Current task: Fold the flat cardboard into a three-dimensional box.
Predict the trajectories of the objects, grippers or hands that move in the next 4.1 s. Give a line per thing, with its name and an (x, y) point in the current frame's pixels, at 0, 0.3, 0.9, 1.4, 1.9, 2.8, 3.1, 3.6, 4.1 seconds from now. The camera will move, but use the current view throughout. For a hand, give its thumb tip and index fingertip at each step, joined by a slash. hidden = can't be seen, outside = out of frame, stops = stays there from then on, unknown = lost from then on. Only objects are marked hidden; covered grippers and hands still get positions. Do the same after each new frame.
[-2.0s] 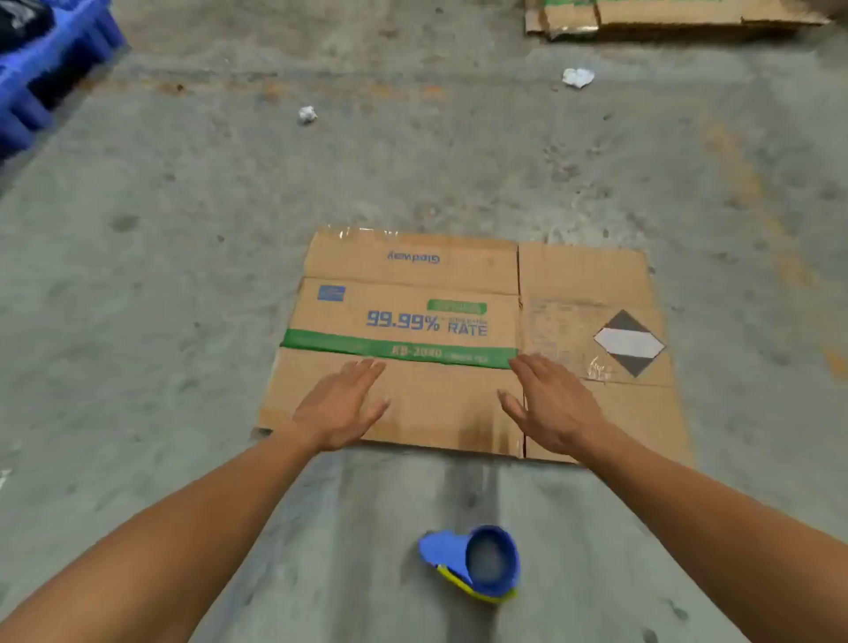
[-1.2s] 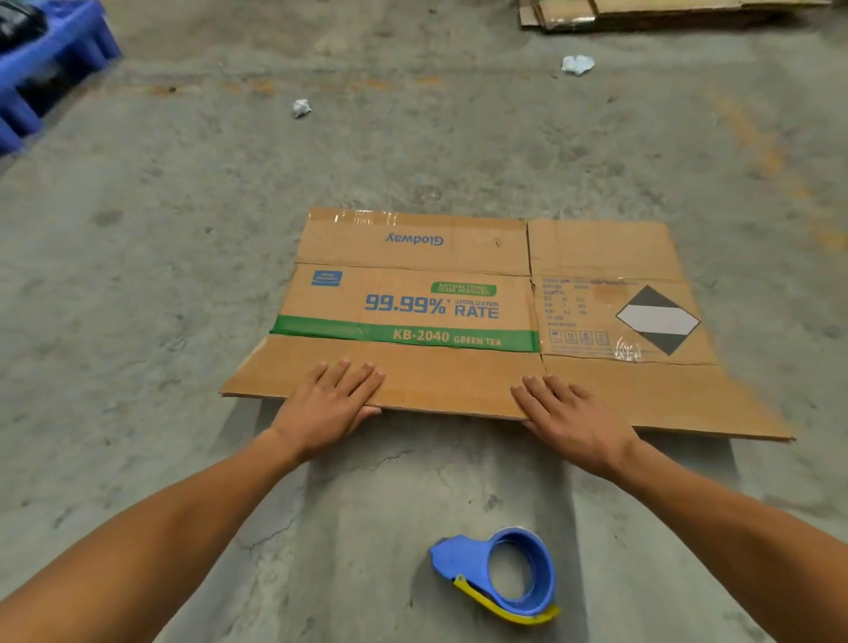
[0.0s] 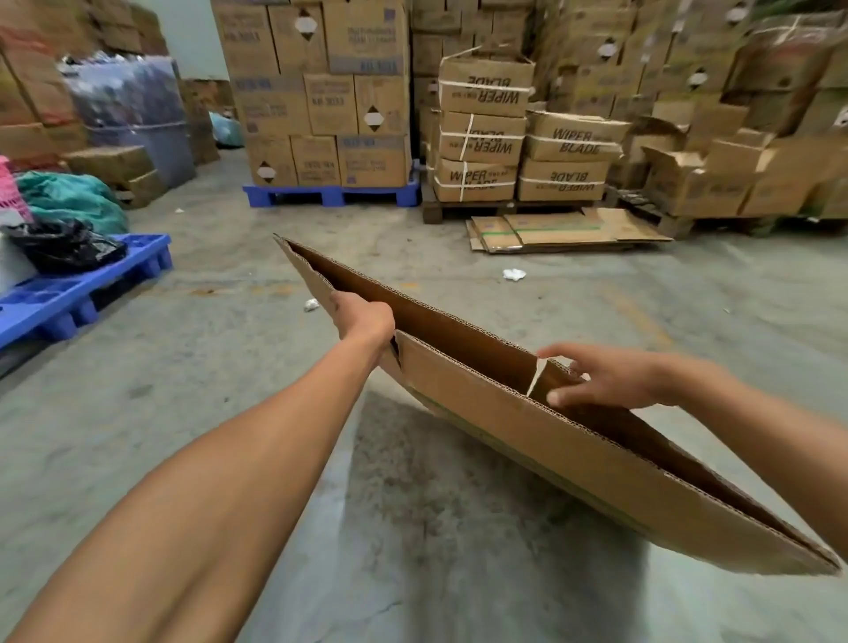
brown cardboard box with green stripe: (530, 424) (531, 399) (474, 409) (463, 417) (470, 424) (470, 440) (464, 450) stops
left hand: (368, 319)/(344, 298) (365, 316)/(363, 300) (286, 325)/(302, 328) (276, 340)/(285, 287) (305, 339)/(313, 297) (418, 346)/(377, 354) (397, 425)/(380, 408) (408, 445)/(386, 420) (428, 344)/(408, 354)
right hand: (545, 396)/(537, 362) (618, 342)/(632, 330) (611, 310)/(604, 276) (607, 331)/(572, 286) (631, 321)/(610, 291) (563, 305)/(569, 333) (523, 408)/(533, 410) (506, 308)/(510, 275) (491, 370)/(522, 379)

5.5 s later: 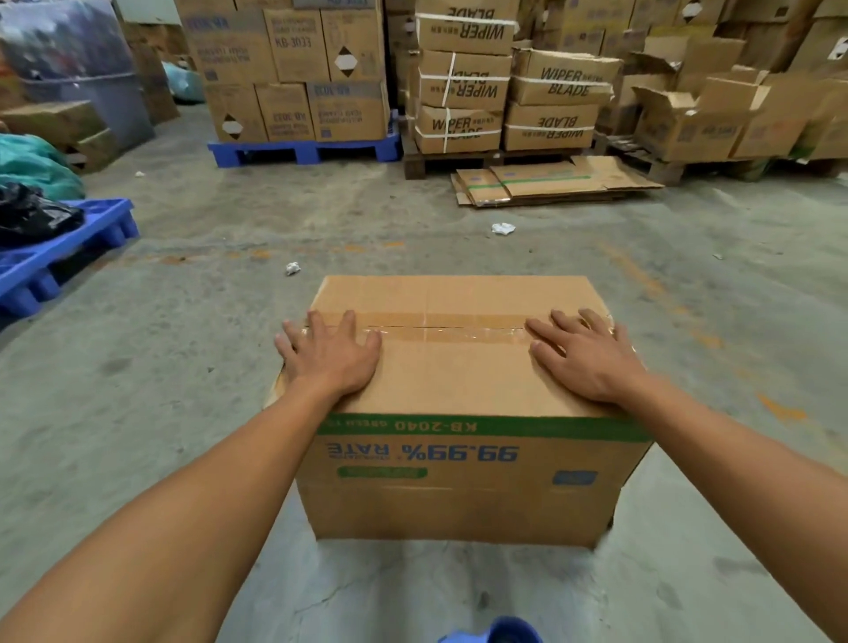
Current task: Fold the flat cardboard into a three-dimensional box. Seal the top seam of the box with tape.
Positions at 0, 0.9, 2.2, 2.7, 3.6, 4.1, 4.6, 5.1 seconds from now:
blue and yellow tape dispenser: (501, 632) (501, 632) (460, 635) (402, 547) (360, 301) (363, 302) (360, 298) (371, 302)
left hand: (375, 330)/(350, 312) (351, 340)/(316, 328) (362, 339)/(350, 340) (359, 345)/(355, 331) (312, 298)/(336, 311) (343, 311)/(356, 310) (344, 304)/(355, 306) (318, 302)/(320, 303)
right hand: (536, 341)/(532, 317) (527, 327)/(531, 329) outside/(434, 562) (417, 567)/(366, 503) (353, 294)/(336, 274) (360, 296)/(341, 275) (364, 291)/(342, 268) (377, 291)/(353, 267)

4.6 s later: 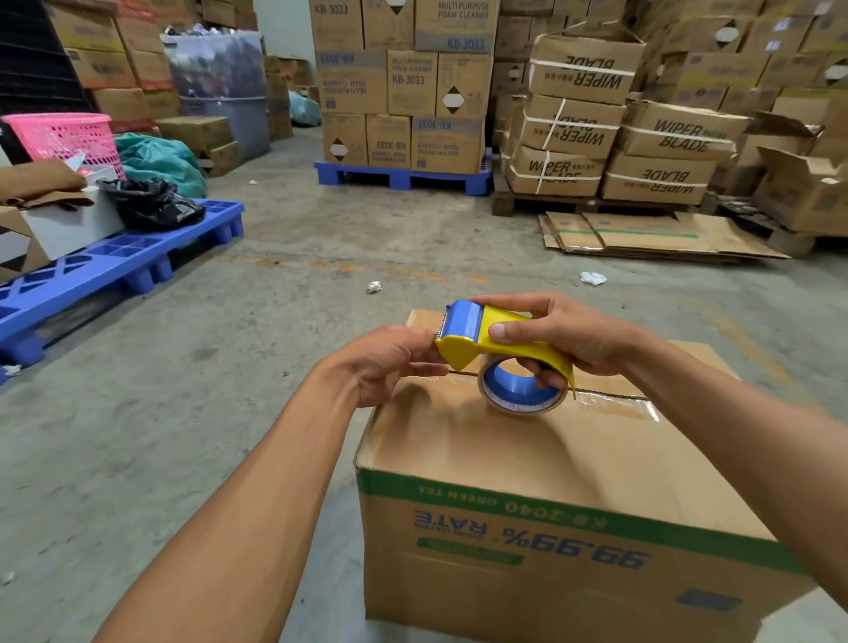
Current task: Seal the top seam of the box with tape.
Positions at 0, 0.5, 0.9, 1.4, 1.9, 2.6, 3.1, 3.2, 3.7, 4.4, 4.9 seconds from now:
brown cardboard box with green stripe: (563, 477) (563, 477) (563, 477) (563, 477) (563, 477) (563, 477) (563, 477) (570, 478) (573, 485) (591, 483) (594, 488)
blue and yellow tape dispenser: (505, 350) (513, 356) (546, 358) (493, 352) (516, 355) (513, 358) (512, 359) (512, 358) (512, 361) (650, 371) (644, 376)
left hand: (456, 343)/(464, 346) (426, 336)/(430, 338) (401, 313)/(388, 325) (360, 334)/(352, 342) (383, 350)/(376, 358) (388, 361)/(366, 386) (423, 368)/(409, 330) (444, 376)/(440, 339) (447, 387)/(441, 347) (462, 388)/(445, 348) (562, 393)/(549, 362)
right hand: (492, 336)/(464, 305) (505, 339)/(474, 306) (516, 335)/(494, 313) (455, 331)/(444, 319) (477, 337)/(462, 324) (472, 344)/(461, 333) (470, 345)/(461, 334) (468, 345)/(461, 335) (463, 345)/(458, 337) (604, 357)/(579, 346) (587, 361)/(569, 352)

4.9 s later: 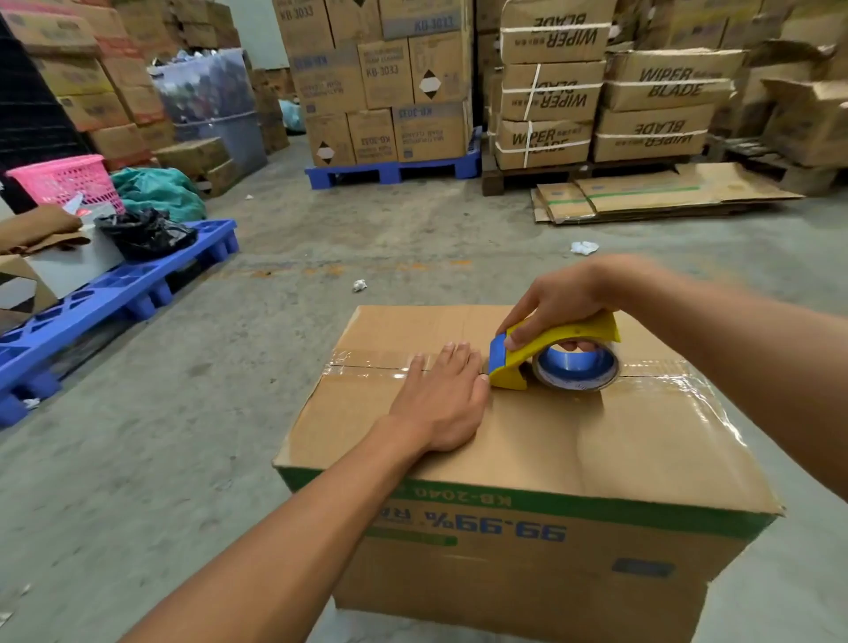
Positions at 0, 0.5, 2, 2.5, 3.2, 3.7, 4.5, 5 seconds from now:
brown cardboard box with green stripe: (519, 467) (515, 468) (525, 456) (527, 451) (526, 445) (497, 446) (492, 445) (523, 383)
blue and yellow tape dispenser: (556, 350) (559, 351) (789, 345) (812, 346) outside outside outside outside
left hand: (482, 375)/(477, 344) (481, 379)/(477, 344) (629, 396)/(608, 350) (765, 402)/(681, 345) (771, 416)/(678, 349) (736, 411)/(656, 345) (723, 396)/(705, 374) (742, 323)/(755, 349)
right hand: (499, 341)/(493, 333) (515, 343)/(503, 331) (735, 333)/(699, 322) (741, 340)/(710, 328) (789, 345)/(748, 327) outside (793, 416)/(771, 392) (846, 372)/(819, 315)

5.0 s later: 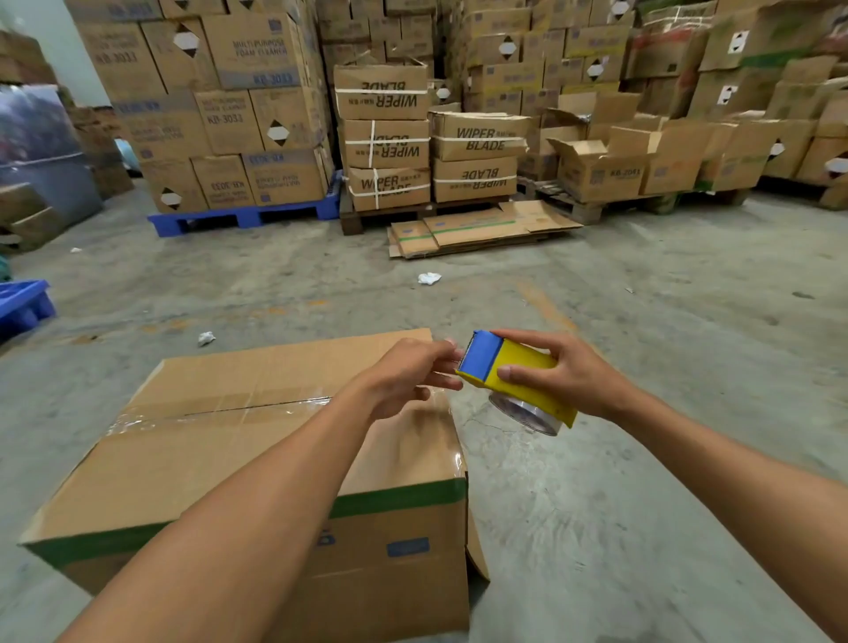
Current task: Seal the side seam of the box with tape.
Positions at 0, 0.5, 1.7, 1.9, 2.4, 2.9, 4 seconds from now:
brown cardboard box with green stripe: (278, 477) (278, 477) (278, 477) (278, 477) (278, 477) (245, 385) (287, 460)
blue and yellow tape dispenser: (518, 379) (492, 358) (453, 370) (452, 370) (447, 371) (451, 375) (435, 352)
left hand: (452, 342)/(465, 360) (439, 329)/(444, 337) (431, 318)/(430, 324) (432, 322)/(432, 326) (424, 320)/(417, 306) (410, 351)/(436, 332) (409, 343)/(420, 333)
right hand: (500, 369)/(491, 330) (469, 333)/(466, 299) (419, 327)/(443, 327) (417, 329)/(439, 329) (412, 330)/(437, 332) (412, 330)/(446, 335) (402, 303)/(438, 311)

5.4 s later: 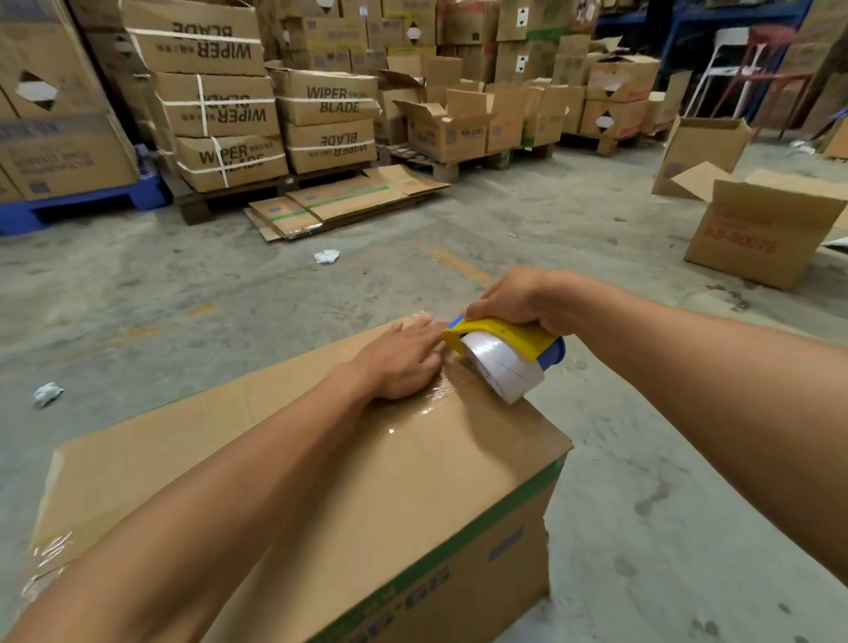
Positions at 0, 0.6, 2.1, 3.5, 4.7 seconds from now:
brown cardboard box with green stripe: (325, 491) (316, 517) (299, 534) stops
blue and yellow tape dispenser: (504, 353) (503, 379) (446, 424) (460, 421) (480, 451)
left hand: (435, 352)/(452, 319) (426, 376)/(438, 352) (401, 401)/(408, 372) stops
right hand: (455, 312)/(481, 306) (465, 332)/(487, 329) (426, 396)/(423, 398) (445, 396)/(453, 375) (447, 436)/(455, 395)

